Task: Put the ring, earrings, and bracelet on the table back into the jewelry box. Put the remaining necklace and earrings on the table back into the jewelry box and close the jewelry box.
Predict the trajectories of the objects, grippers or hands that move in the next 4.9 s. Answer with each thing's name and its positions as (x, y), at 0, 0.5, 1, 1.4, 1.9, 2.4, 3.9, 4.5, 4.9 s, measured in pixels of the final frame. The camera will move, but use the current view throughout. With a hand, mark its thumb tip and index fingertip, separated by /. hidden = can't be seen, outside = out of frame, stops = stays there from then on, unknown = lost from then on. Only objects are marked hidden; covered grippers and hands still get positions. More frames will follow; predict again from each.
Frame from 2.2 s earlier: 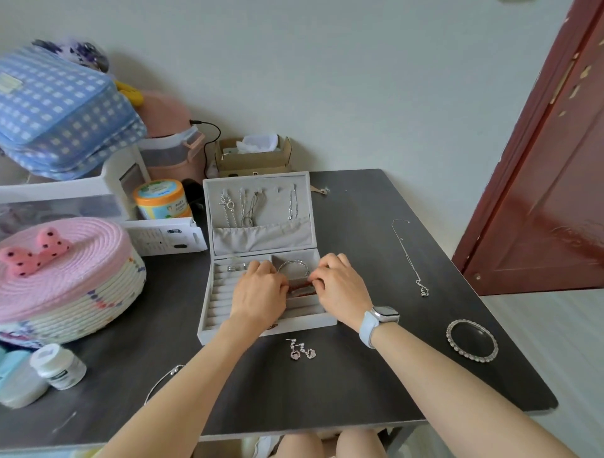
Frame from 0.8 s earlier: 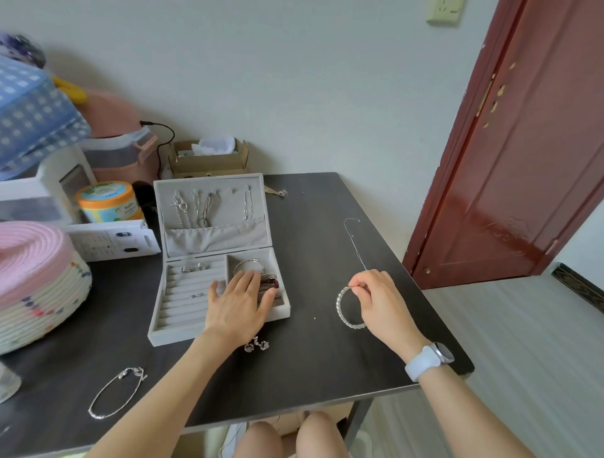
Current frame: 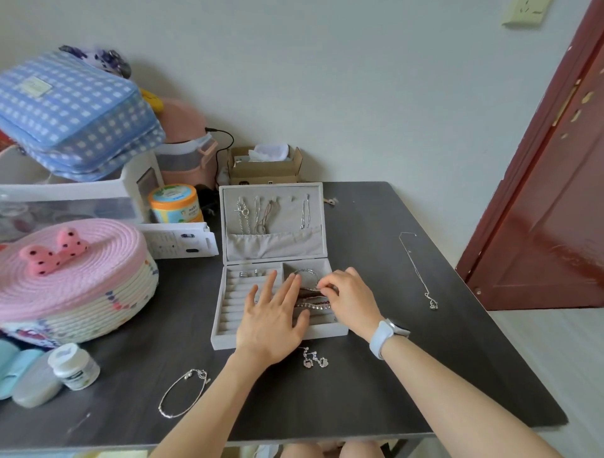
silver pendant necklace: (416, 270) (416, 270) (416, 270) (416, 270) (416, 270) (416, 270) (454, 282) (416, 282) (399, 242)
left hand: (307, 306)/(297, 269) (302, 310)/(300, 307) (300, 310)/(298, 303) (303, 316)/(305, 308) (312, 306)/(296, 312) (309, 309)/(285, 328) (457, 299)/(441, 256) (391, 269)/(388, 279) (380, 226)/(383, 230)
right hand: (325, 283)/(318, 285) (327, 294)/(321, 290) (321, 297)/(318, 297) (323, 290)/(319, 293) (327, 297)/(317, 298) (331, 310)/(320, 294) (456, 245)/(455, 253) (449, 285)/(438, 280) (424, 234)/(414, 231)

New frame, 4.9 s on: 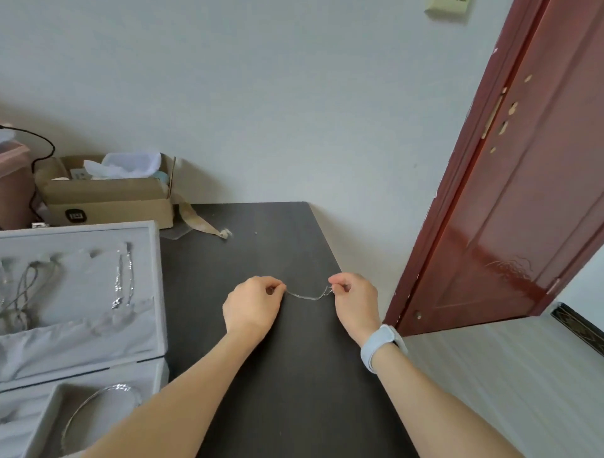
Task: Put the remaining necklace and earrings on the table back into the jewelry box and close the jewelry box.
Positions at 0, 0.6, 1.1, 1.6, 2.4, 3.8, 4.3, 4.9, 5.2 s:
silver pendant necklace: (308, 297) (304, 267) (288, 265) stops
silver drop earring: outside outside outside outside outside (332, 280) (328, 286) stops
silver drop earring: outside outside outside outside outside (354, 286) (330, 280) (326, 276) (326, 276)
left hand: (276, 278)/(283, 281) (287, 263)/(272, 234) (242, 338)/(240, 294) outside outside (327, 272)/(327, 271) (316, 298)/(307, 278) (307, 305)/(295, 276) (304, 304)/(295, 273)
right hand: (340, 284)/(329, 279) (335, 257)/(334, 252) (282, 350)/(286, 311) outside outside (364, 278)/(358, 282) (337, 272)/(327, 275) (332, 300)/(333, 275) (331, 295)/(335, 267)

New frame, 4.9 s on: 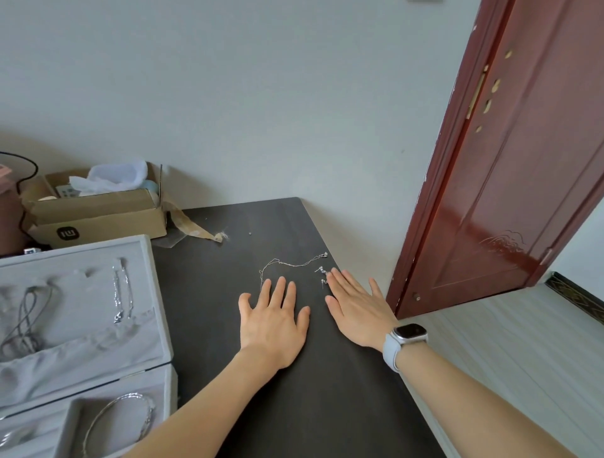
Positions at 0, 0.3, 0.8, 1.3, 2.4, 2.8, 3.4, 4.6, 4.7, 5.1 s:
thin silver bracelet: outside outside outside outside outside (337, 344) (338, 297) (334, 306) stops
gray jewelry box: (83, 373) (83, 373) (83, 373) (83, 373) (83, 373) (83, 373) (83, 373) (83, 373) (83, 373) (52, 414)
left hand: (304, 301)/(291, 274) (301, 301)/(290, 271) outside/(93, 416) outside outside (294, 360)/(280, 325) (304, 354)/(287, 314) (8, 285)/outside (5, 283)/outside outside
right hand: (328, 294)/(328, 269) (327, 290)/(329, 261) (210, 442)/(207, 394) outside outside (349, 321)/(337, 324) (350, 286)/(360, 292) (141, 390)/(173, 336) (143, 394)/(173, 348) (129, 391)/(156, 324)

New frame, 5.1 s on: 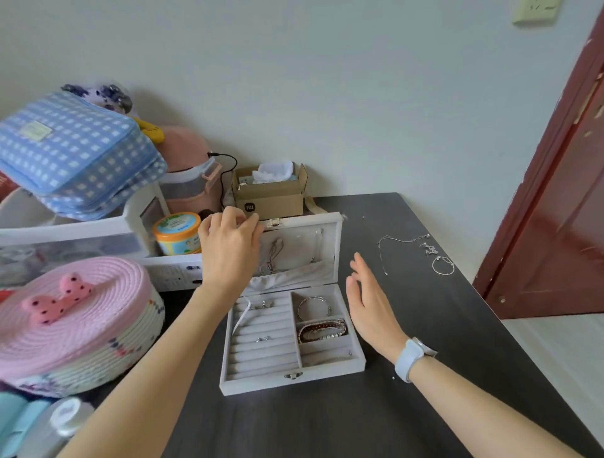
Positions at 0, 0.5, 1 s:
gray jewelry box: (285, 296) (292, 326) (290, 326)
left hand: (256, 225)/(250, 224) (266, 334)/(264, 322) (265, 382)/(267, 357)
right hand: (346, 277)/(351, 250) (340, 319)/(339, 292) (310, 366)/(302, 354)

